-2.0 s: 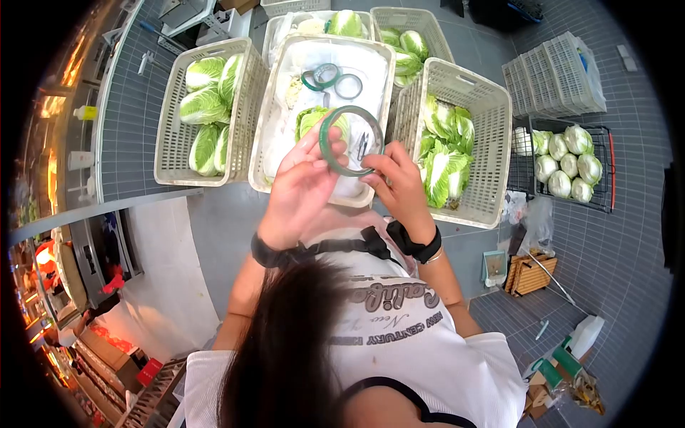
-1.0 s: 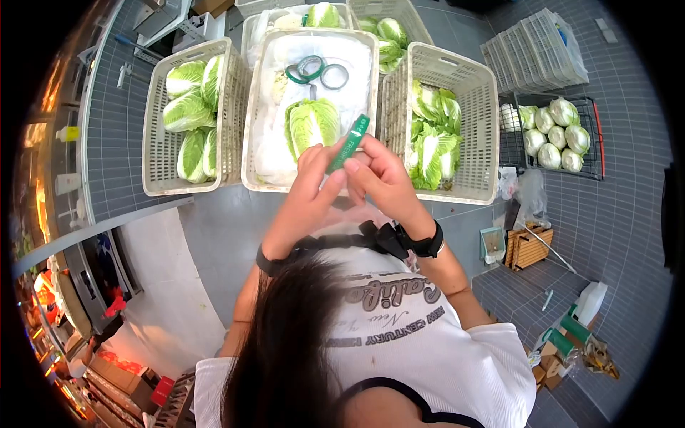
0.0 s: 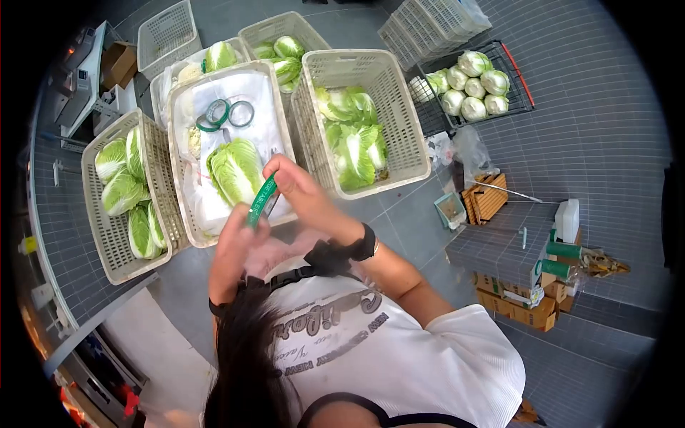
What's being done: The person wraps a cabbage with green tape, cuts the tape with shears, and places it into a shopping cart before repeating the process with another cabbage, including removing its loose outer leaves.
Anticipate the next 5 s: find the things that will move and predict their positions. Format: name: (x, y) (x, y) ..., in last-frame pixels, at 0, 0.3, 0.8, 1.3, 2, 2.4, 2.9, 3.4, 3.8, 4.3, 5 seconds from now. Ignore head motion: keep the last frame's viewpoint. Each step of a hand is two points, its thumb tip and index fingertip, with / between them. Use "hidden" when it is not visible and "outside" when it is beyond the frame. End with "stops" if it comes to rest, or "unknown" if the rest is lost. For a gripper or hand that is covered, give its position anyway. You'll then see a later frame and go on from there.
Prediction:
green tape roll: (263, 200) (264, 205) (266, 204) (238, 199) (281, 202) (274, 210) (255, 190) (252, 201) (254, 210) (262, 212) (241, 200)
left hand: (247, 227)/(260, 227) (250, 219)/(256, 238) (269, 229)/(282, 216) (276, 219)/(264, 201) (290, 225)/(286, 220) (284, 229)/(283, 217) (259, 212)/(264, 209) (253, 225)/(262, 211) (251, 235)/(266, 219) (262, 234)/(272, 219) (266, 230)/(256, 194)
right hand: (274, 177)/(266, 183) (272, 187)/(270, 188) (276, 176)/(274, 167) (259, 211)/(257, 197) (306, 215)/(302, 205) (294, 219)/(297, 209) (266, 211)/(262, 199) (262, 216)/(256, 206) (264, 231)/(260, 219) (271, 229)/(265, 219) (263, 208)/(260, 199)

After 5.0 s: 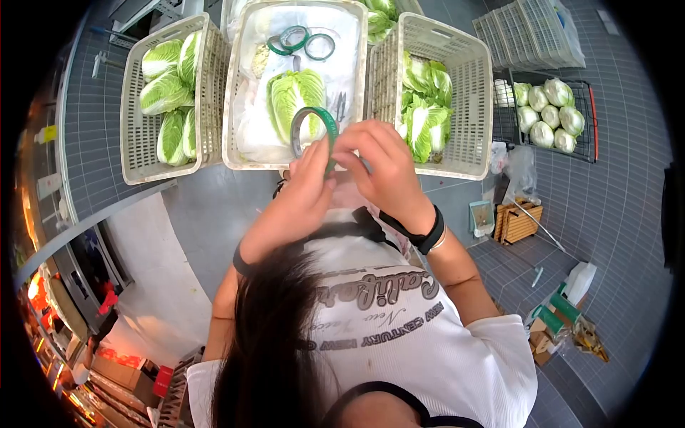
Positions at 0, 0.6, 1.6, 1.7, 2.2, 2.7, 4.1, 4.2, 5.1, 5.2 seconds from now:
green tape roll: (315, 136) (296, 123) (304, 134) (303, 135) (253, 133) (218, 141) (251, 113) stops
left hand: (329, 180)/(334, 135) (312, 152)/(313, 116) (321, 165)/(319, 127) (322, 168)/(325, 139) (280, 156)/(271, 151) (216, 174)/(214, 162) (297, 126)/(276, 121) (294, 125)/(277, 129) (266, 102)/(273, 105) (265, 103)/(272, 107)
right hand: (340, 155)/(343, 144) (341, 129)/(329, 129) (320, 147)/(323, 137) (318, 146)/(323, 138) (308, 138)/(307, 133) (301, 91)/(310, 92) (330, 114)/(331, 114) (327, 105)/(320, 111) (320, 101)/(315, 105) (322, 100)/(314, 105)

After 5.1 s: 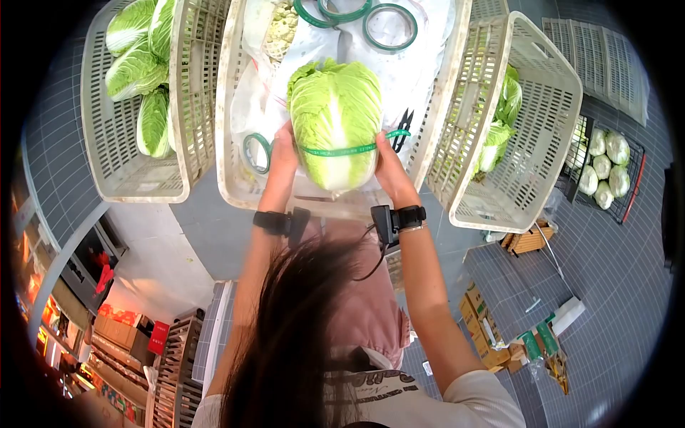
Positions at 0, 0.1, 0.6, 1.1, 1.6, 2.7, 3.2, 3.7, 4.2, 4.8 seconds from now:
green tape roll: (257, 153) (257, 153) (257, 153) (257, 153) (243, 187) hidden hidden hidden hidden hidden
napa cabbage: (335, 126) (336, 127) (351, 155) (326, 140) (334, 197) (201, 204) (204, 240) (226, 267) (251, 296) (364, 286)
left hand: (287, 126)/(297, 115) (286, 131)/(295, 119) (333, 161)/(335, 127) (327, 177)/(282, 130) (285, 248)/(274, 180) (188, 271)/(210, 232) (225, 286)/(245, 252) (248, 302)/(268, 270) (248, 330)/(266, 299) (289, 413)/(265, 347)
right hand: (380, 132)/(365, 124) (383, 130)/(364, 124) (398, 150)/(371, 143) (370, 135)/(351, 130) (405, 193)/(373, 179) (277, 275)/(284, 224) (352, 337)/(380, 293) (364, 360)/(354, 324) (351, 342)/(302, 297) (453, 313)/(404, 281)

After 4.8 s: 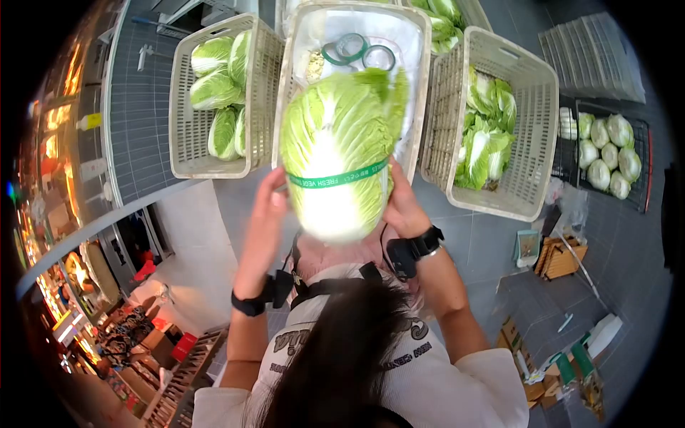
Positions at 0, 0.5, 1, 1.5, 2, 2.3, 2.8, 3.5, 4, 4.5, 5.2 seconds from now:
green tape roll: hidden hidden hidden hidden hidden hidden (372, 113) (394, 118) (387, 138) (401, 170) (410, 131)
napa cabbage: (339, 155) (287, 171) (274, 163) (293, 163) (320, 141) (306, 134) (297, 174) (263, 182) (266, 184) (288, 177) (318, 164)
left hand: (278, 192)/(281, 172) (248, 221)/(286, 170) (244, 218)/(281, 197) (277, 203)/(279, 183) (268, 186)/(293, 168) (244, 182)/(274, 160) (281, 206)/(296, 192) (243, 209)/(261, 191) (245, 201)/(268, 184) (254, 190)/(285, 172) (267, 183)/(316, 164)
right hand: (383, 155)/(357, 146) (328, 184)/(350, 122) (332, 207)/(319, 186) (323, 141)/(318, 130) (371, 143)/(369, 134) (373, 138)/(372, 131) (383, 142)/(381, 132) (380, 152)/(385, 134) (368, 158)/(368, 146) (370, 176)/(379, 170) (399, 140)/(389, 118)

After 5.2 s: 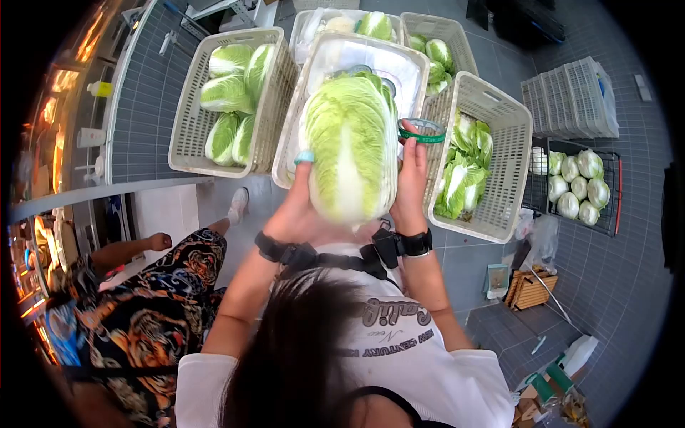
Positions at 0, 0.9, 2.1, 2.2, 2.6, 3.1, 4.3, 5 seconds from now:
green tape roll: (421, 131) (438, 125) (428, 105) (419, 95) (334, 126) (308, 135) (372, 153) (393, 169)
napa cabbage: (349, 148) (383, 132) (360, 125) (356, 127) (379, 134) (369, 155) (371, 174) (380, 184)
left hand: (311, 151)/(345, 148) (391, 143)/(356, 100) (338, 136)/(358, 135) (341, 134)/(366, 135) (331, 139)/(359, 149) (322, 159)/(350, 179) (341, 147)/(342, 137) (375, 164)/(382, 154)
right hand: (411, 139)/(403, 124) (427, 132)/(415, 120) (400, 131)/(403, 117) (395, 131)/(403, 116) (327, 158)/(331, 142) (308, 224)/(298, 199) (402, 177)/(376, 163) (405, 188)/(379, 173)

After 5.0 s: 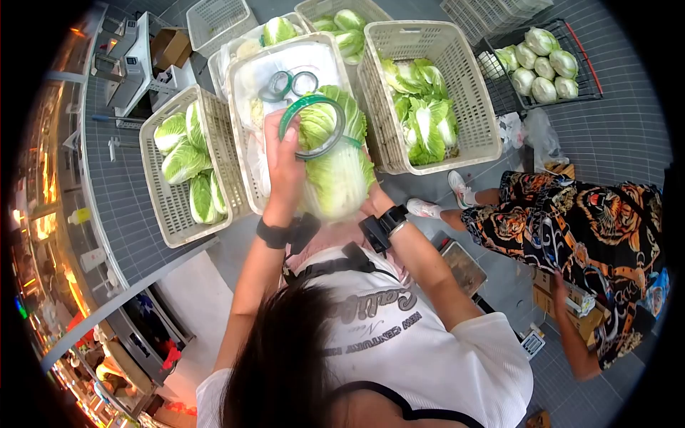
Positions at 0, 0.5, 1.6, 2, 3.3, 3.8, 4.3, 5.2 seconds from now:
green tape roll: (311, 126) (332, 107) (286, 82) (271, 97) (283, 108) (277, 106) (268, 103) (258, 91)
napa cabbage: (333, 155) hidden hidden (337, 127) (326, 128) (326, 133) (327, 138) (316, 153)
left hand: (290, 131)/(294, 120) (309, 120)/(322, 102) (288, 81)/(289, 60) (258, 100)/(251, 81) (282, 135)/(294, 127) (306, 153)/(298, 124) (308, 150)/(298, 119) (248, 93)/(239, 87)

